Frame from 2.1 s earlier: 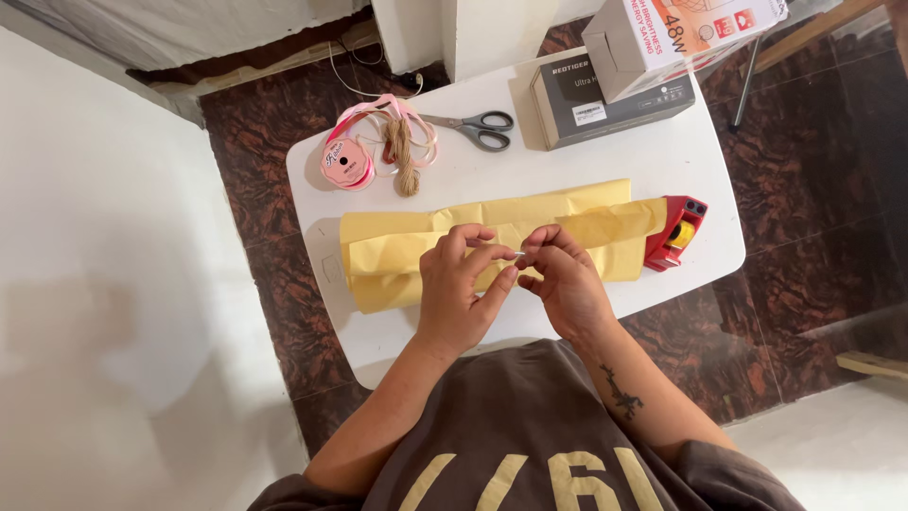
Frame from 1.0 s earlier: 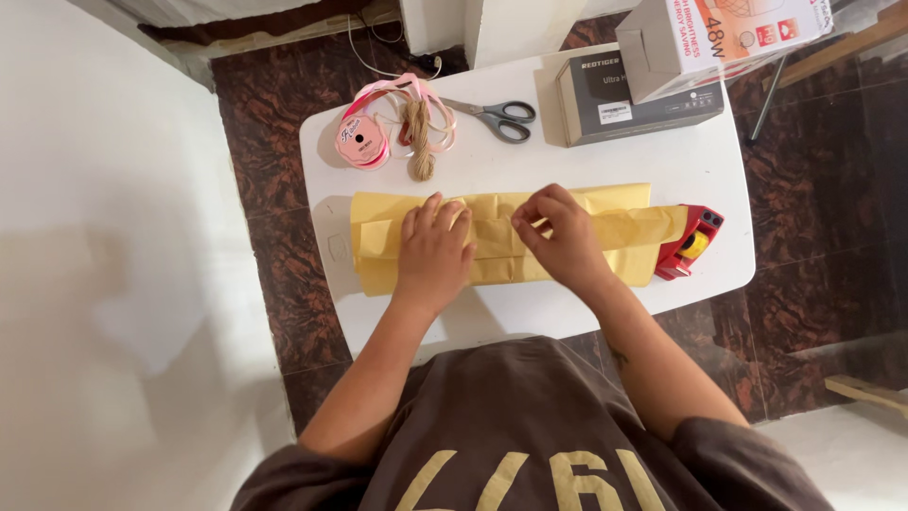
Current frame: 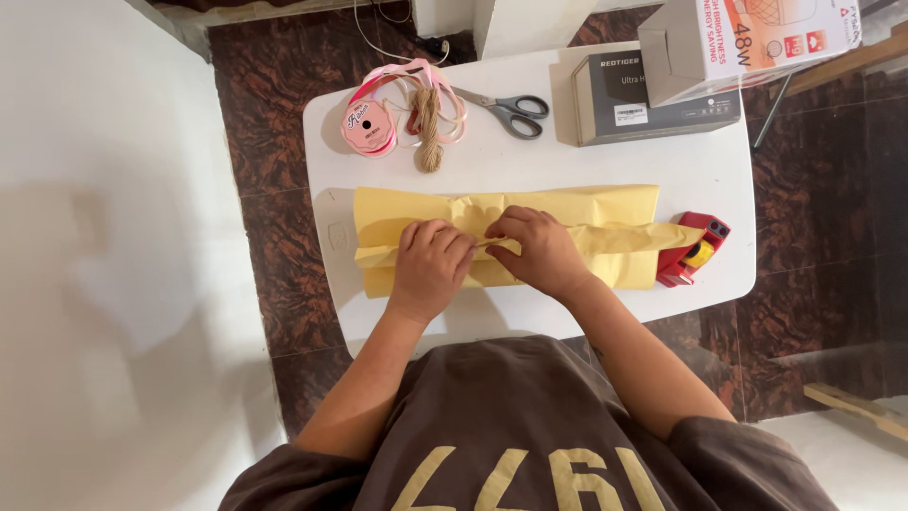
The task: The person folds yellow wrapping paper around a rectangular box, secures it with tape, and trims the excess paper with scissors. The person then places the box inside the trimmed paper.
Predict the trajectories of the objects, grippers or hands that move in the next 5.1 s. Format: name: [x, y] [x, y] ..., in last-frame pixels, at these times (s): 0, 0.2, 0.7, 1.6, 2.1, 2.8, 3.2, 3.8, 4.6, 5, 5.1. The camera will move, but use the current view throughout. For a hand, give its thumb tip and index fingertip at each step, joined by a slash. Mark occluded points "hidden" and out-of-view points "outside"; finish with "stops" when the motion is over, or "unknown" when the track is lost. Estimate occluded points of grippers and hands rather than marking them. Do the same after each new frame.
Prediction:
yellow wrapping paper around a box: [509, 240] [509, 241] [512, 243] [516, 242] [520, 239] [513, 232] [512, 213] stops
left hand: [473, 249]/[469, 244] [473, 249]/[470, 242] [477, 244]/[473, 238] [477, 234]/[473, 214] [477, 228]/[455, 172] [494, 218]/[487, 172] [616, 316]/[638, 300] [637, 296]/[657, 269] [625, 298]/[644, 267] stops
right hand: [490, 251]/[494, 237] [490, 251]/[495, 237] [491, 247]/[494, 239] [491, 232]/[501, 225] [488, 228]/[508, 212] [629, 237]/[638, 234] [693, 285]/[692, 281] [678, 269]/[675, 274] [681, 276]/[677, 276] [683, 263]/[674, 265] [685, 263]/[674, 264]

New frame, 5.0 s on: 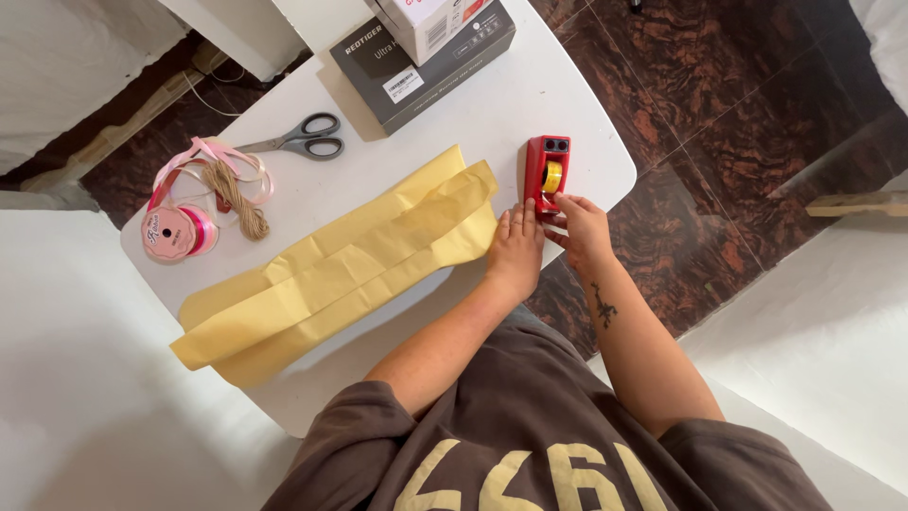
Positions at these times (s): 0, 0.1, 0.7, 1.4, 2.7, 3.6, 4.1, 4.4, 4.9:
small piece of clear tape: hidden hidden hidden [551, 207] [554, 229] [405, 273] [376, 289] stops
left hand: [530, 254]/[534, 214] [530, 254]/[533, 214] [530, 253]/[535, 214] [532, 253]/[536, 215] [535, 255]/[531, 227] [393, 282]/[395, 283] [367, 305]/[369, 303] [369, 303]/[370, 301] [355, 295]/[383, 287]
right hand: [557, 195]/[554, 200] [558, 194]/[553, 199] [553, 198]/[554, 201] [555, 211]/[554, 220] [566, 223]/[566, 225] [434, 264]/[425, 262] [395, 272]/[392, 280] [381, 289]/[386, 288] [375, 292]/[366, 288]

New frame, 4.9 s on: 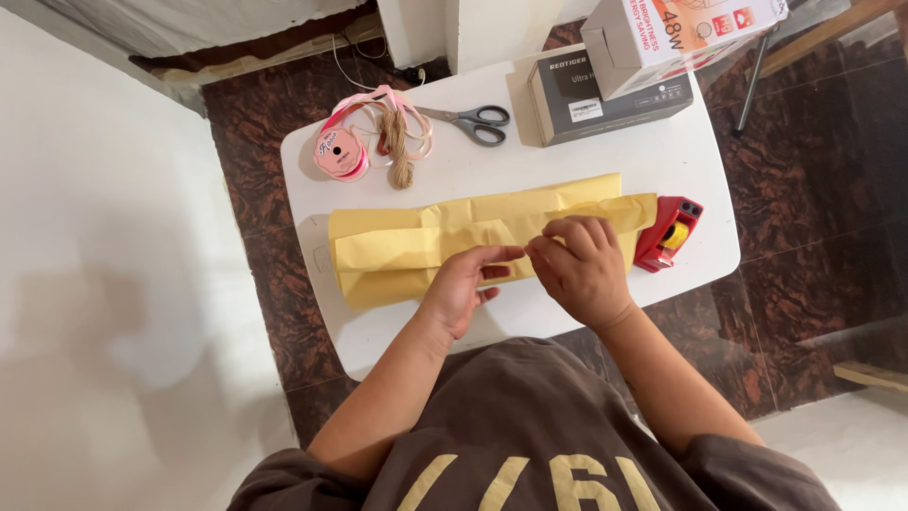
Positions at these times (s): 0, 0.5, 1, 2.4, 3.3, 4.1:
small piece of clear tape: [526, 250] [524, 252] [519, 251] [509, 248] [556, 229] [529, 231]
left hand: [491, 249]/[517, 254] [498, 249]/[516, 253] [506, 253]/[514, 252] [500, 253]/[499, 252] [505, 252]/[498, 223] [516, 243]/[512, 237]
right hand: [533, 250]/[534, 242] [530, 257]/[531, 252] [523, 271]/[536, 252] [521, 255]/[521, 247] [564, 235]/[566, 238] [535, 239]/[537, 215]

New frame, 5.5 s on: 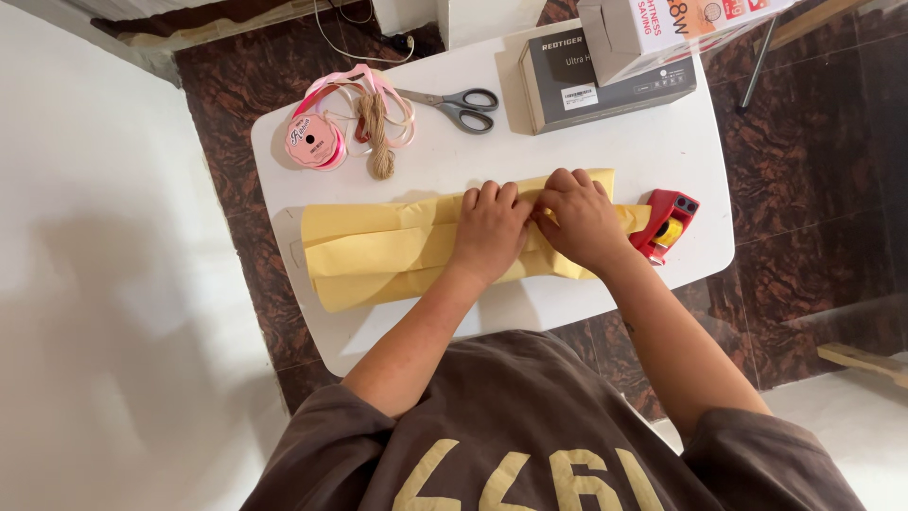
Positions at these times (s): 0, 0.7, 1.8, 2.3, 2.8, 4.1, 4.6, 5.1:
small piece of clear tape: hidden hidden hidden hidden hidden hidden [607, 240] [509, 246]
left hand: [523, 223]/[520, 218] [511, 234]/[518, 216] [475, 219]/[466, 215] [616, 264]/[631, 255] [654, 243]/[693, 201] [643, 241]/[701, 212] [605, 237]/[606, 216] [507, 241]/[502, 230]
right hand: [540, 219]/[542, 211] [535, 216]/[545, 213] [664, 233]/[673, 235] [670, 257]/[669, 256] [664, 248]/[661, 250] [619, 281]/[620, 278] [635, 250]/[629, 238] [531, 257]/[522, 245]

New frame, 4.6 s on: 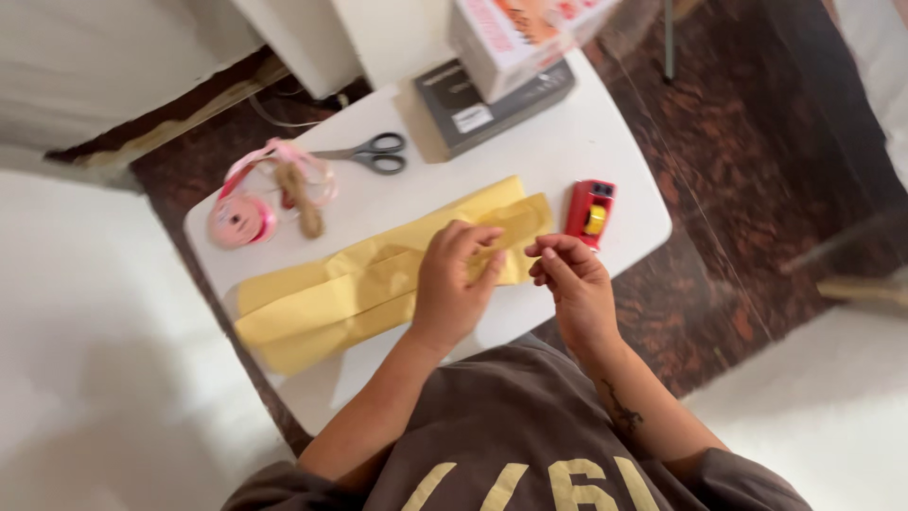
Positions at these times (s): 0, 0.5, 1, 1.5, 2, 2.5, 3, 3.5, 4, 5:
small piece of clear tape: [522, 251] [428, 284] [413, 288] [418, 281] [413, 282] [410, 284] [411, 284] [398, 283] [407, 255] [413, 260]
left hand: [501, 255]/[497, 235] [415, 285]/[409, 275] [386, 287]/[389, 290] [388, 280]/[409, 280] [387, 286]/[403, 288] [401, 317]/[401, 291] [410, 300]/[398, 290] [400, 291]/[391, 290] [398, 289]/[368, 249] [390, 274]/[395, 272]
right hand: [550, 254]/[542, 244] [451, 289]/[440, 280] [446, 288]/[438, 279] [429, 298]/[428, 284] [427, 287]/[428, 283] [437, 277]/[435, 279] [431, 270]/[433, 279] [412, 289]/[404, 277] [416, 257]/[416, 252] [423, 257]/[428, 255]

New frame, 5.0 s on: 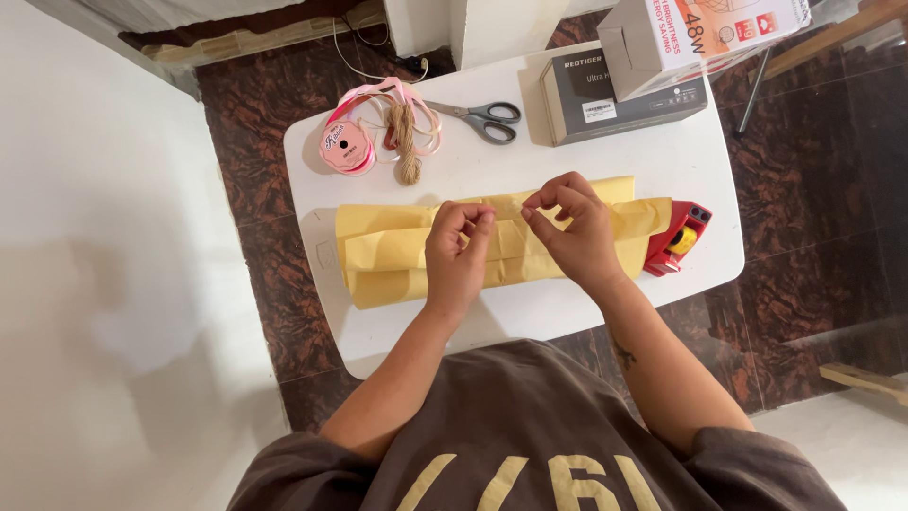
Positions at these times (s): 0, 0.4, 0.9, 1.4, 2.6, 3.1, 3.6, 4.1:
small piece of clear tape: [515, 210] [513, 211] [510, 212] [506, 211] [507, 212] [492, 233] hidden hidden
left hand: [492, 216]/[494, 217] [505, 226]/[509, 213] [503, 224]/[508, 214] [501, 220]/[496, 223] [491, 242]/[493, 229] [486, 242]/[483, 238] [489, 238]/[486, 227] [489, 234]/[486, 225]
right hand: [527, 211]/[532, 210] [522, 217]/[526, 209] [515, 220]/[520, 213] [516, 220]/[513, 210] [515, 217]/[512, 208] [506, 240]/[504, 225] [503, 235]/[501, 230] [502, 225]/[504, 223]

